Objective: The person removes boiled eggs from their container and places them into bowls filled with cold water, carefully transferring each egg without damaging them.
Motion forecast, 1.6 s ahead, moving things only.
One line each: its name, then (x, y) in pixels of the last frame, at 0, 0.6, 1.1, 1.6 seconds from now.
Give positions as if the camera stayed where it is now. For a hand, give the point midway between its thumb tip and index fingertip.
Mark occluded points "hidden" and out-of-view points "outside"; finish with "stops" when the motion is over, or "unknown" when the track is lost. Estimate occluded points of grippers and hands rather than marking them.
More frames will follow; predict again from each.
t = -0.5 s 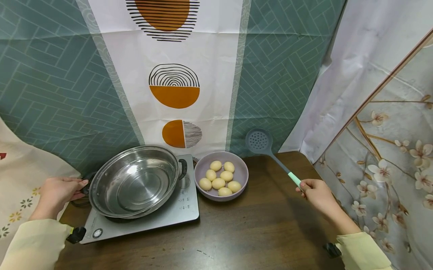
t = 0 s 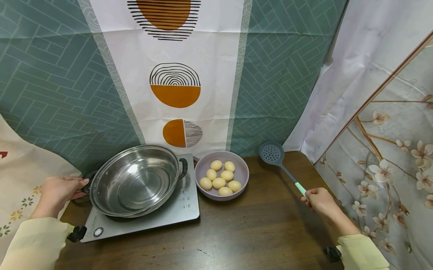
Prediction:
gray slotted spoon with mint handle: (286, 170) (279, 174) (276, 177) (277, 179)
right hand: (305, 195) (295, 196) (285, 201) (286, 200)

